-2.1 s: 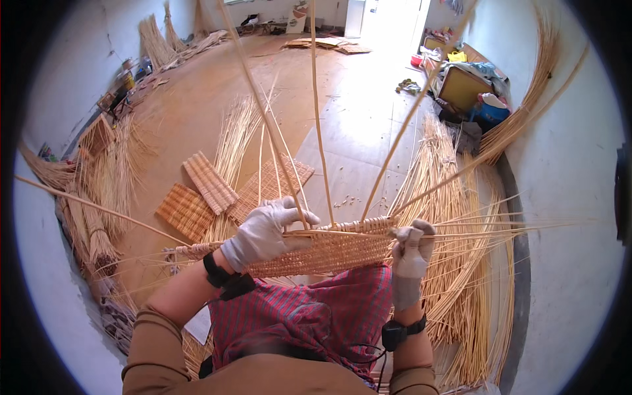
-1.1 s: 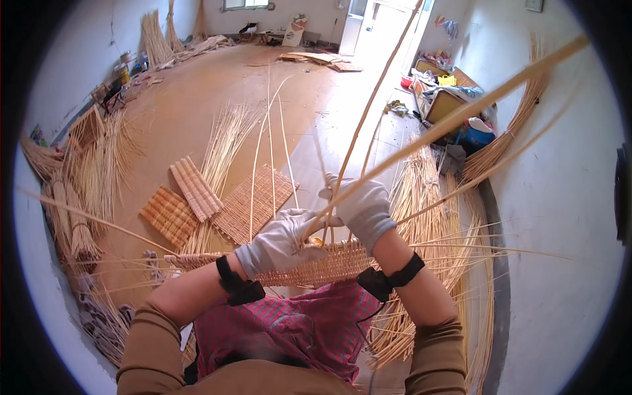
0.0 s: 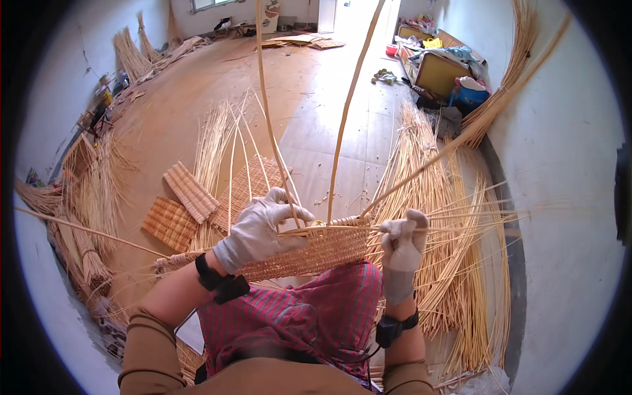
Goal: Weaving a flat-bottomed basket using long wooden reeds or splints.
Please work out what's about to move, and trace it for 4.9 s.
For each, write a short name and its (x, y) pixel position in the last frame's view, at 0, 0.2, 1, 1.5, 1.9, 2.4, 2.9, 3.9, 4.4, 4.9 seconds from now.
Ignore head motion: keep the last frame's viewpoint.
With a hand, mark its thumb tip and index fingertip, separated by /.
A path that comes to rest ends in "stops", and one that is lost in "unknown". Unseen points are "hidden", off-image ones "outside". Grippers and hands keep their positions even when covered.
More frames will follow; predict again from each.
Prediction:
woven reed basket panel with long spokes: (296, 255) (293, 256) (304, 256) (306, 257) (306, 256) (303, 256) (301, 258) (310, 256) stops
left hand: (306, 243)/(307, 220) (319, 236)/(304, 226) (335, 233)/(341, 205) (334, 242)/(331, 220) (331, 238)/(330, 216) (330, 239)/(329, 214) (328, 240)/(328, 217) (346, 232)/(338, 220) (356, 220)/(332, 221) (358, 231)/(366, 207)
right hand: (410, 219)/(406, 209) (410, 221)/(405, 208) (344, 170)/(343, 160) (349, 236)/(363, 208) (350, 232)/(366, 214) (348, 228)/(362, 220) (358, 230)/(368, 209) (412, 209)/(411, 203) (402, 235)/(403, 229) (355, 163)/(350, 157)

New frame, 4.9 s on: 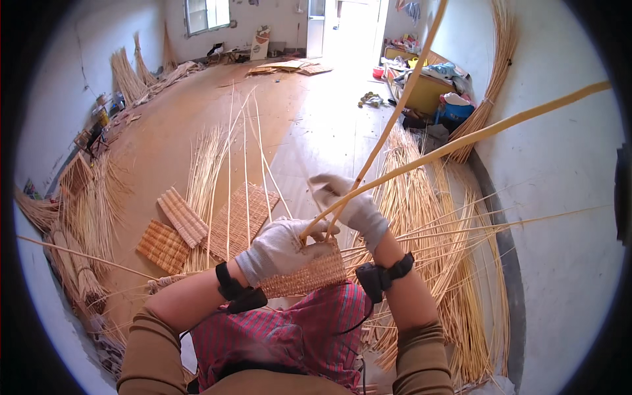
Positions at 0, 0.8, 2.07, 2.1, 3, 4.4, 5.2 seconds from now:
woven reed basket panel with long spokes: (284, 276) (300, 276) (315, 274) (316, 274) (294, 288) (289, 280) (297, 273)
left hand: (330, 252)/(337, 229) (316, 237)/(319, 231) (300, 245)/(304, 231) (305, 248)/(310, 233) (326, 270)/(337, 241) (326, 243)/(318, 245) (326, 246)/(329, 237)
right hand: (326, 188)/(322, 183) (366, 237)/(351, 227) (359, 335)/(361, 334) (360, 339)/(365, 338) (322, 211)/(314, 203) (398, 200)/(383, 192) (354, 280)/(345, 275)

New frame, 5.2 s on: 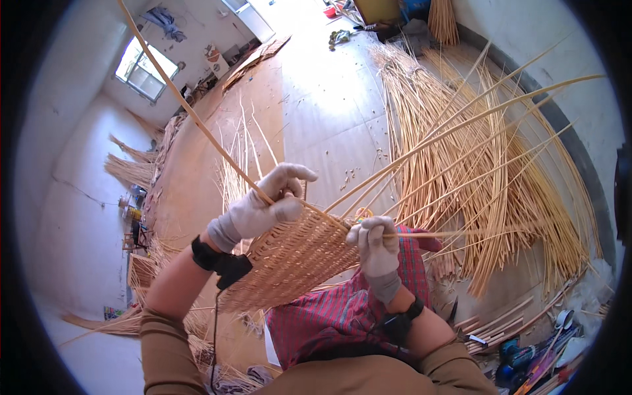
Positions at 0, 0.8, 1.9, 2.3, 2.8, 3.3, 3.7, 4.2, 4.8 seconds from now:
woven reed basket panel with long spokes: (291, 255) (292, 262) (301, 256) (287, 260) (291, 260) (286, 259) (279, 263) (220, 289) hidden
left hand: (306, 214)/(310, 201) (318, 216)/(307, 202) (315, 197)/(305, 199) (312, 208)/(315, 192) (314, 207)/(311, 178) (313, 197)/(314, 181) (328, 201)/(313, 194) (202, 238)/(177, 227) unknown
right hand: (377, 227)/(366, 226) (348, 258)/(342, 243) (302, 201)/(298, 195) (327, 211)/(327, 198) (373, 118)/(334, 127) (357, 240)/(337, 214) (353, 235)/(344, 212) (281, 241)/(272, 215) unknown

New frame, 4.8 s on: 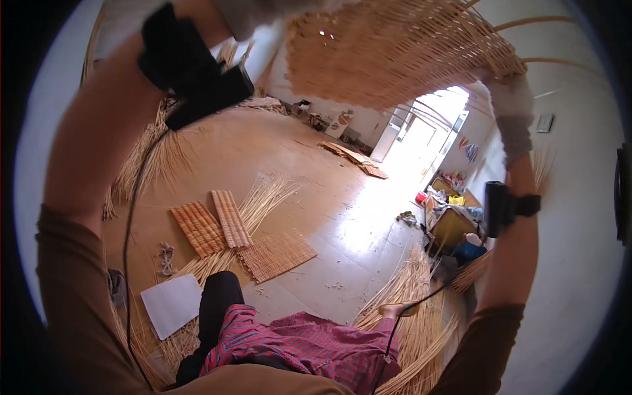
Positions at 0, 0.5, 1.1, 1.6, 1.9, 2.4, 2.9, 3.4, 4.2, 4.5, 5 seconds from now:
woven reed basket panel with long spokes: (390, 47) (298, 216) (307, 242) (303, 233) (305, 232) (300, 227) (304, 229) (306, 228) (309, 227) stops
left hand: outside (271, 145)/(267, 140) (297, 199)/(289, 190) (307, 204)/(304, 200) (307, 202)/(302, 199) (307, 198)/(312, 184) (300, 202)/(305, 193) (300, 208)/(309, 193) (323, 204)/(331, 183) (315, 206)/(319, 193) (315, 211)/(321, 201)
right hand: (472, 71)/(486, 57) (359, 185)/(370, 170) (345, 231)/(372, 204) (359, 220)/(348, 227) (361, 225)/(352, 224) (336, 165)/(336, 157) (325, 141)/(324, 134) (380, 216)/(378, 213) (346, 159)/(345, 159) (337, 161)/(339, 155) (380, 166)/(378, 157)

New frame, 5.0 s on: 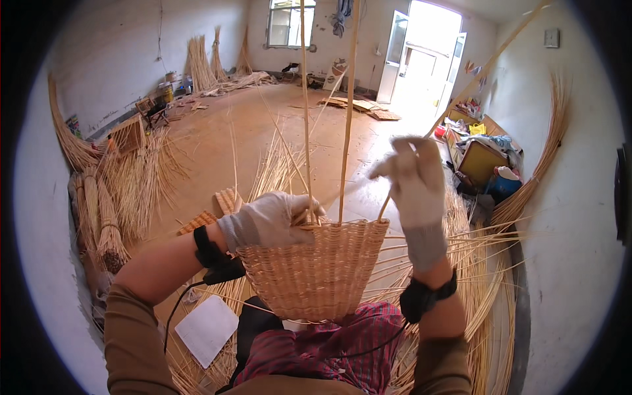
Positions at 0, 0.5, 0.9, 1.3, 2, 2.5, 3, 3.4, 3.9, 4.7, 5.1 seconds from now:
woven reed basket panel with long spokes: (311, 270) (313, 272) (316, 269) (313, 267) (315, 270) (308, 273) (323, 273) (325, 276) (313, 272) (307, 273) (306, 270)
left hand: (312, 240)/(318, 220) (337, 232)/(327, 223) (340, 226)/(346, 200) (332, 229)/(335, 212) (337, 234)/(342, 218) (343, 218)/(336, 218) (374, 230)/(349, 229) (378, 226)/(341, 226) (363, 220)/(358, 207) (356, 188)/(361, 210) (358, 188)/(362, 212)
right hand: (390, 160)/(385, 143) (407, 241)/(402, 233) (347, 171)/(353, 166) (324, 168)/(319, 149) (417, 218)/(407, 211) (425, 221)/(414, 215) (416, 223)/(408, 213) (403, 243)/(399, 221) (366, 184)/(356, 190) (372, 184)/(364, 190) (373, 185)/(366, 191)

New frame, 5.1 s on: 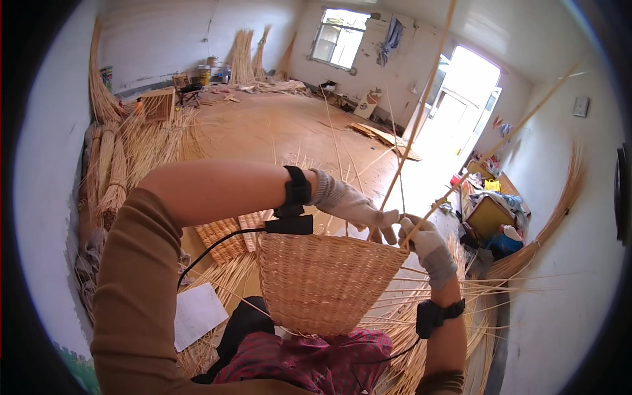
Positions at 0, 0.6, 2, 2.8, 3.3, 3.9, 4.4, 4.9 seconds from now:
woven reed basket panel with long spokes: (326, 281) (323, 282) (359, 278) (314, 276) (324, 281) (377, 289) (367, 284) (373, 284)
short wooden peg: hidden hidden hidden hidden hidden (439, 327) (424, 254) (404, 243)
left hand: (399, 218)/(390, 240) (400, 224)/(391, 238) (379, 259)/(405, 241) (344, 195)/(345, 189) (355, 208)/(354, 188) (390, 262)/(400, 245) (387, 270)/(402, 250) (399, 272)/(414, 254)
right hand: (402, 219)/(393, 223) (406, 220)/(398, 222) (451, 245)/(448, 236) outside (336, 390)/(338, 389) (438, 334)/(449, 325) (427, 256)/(427, 240) (411, 236)/(406, 219)

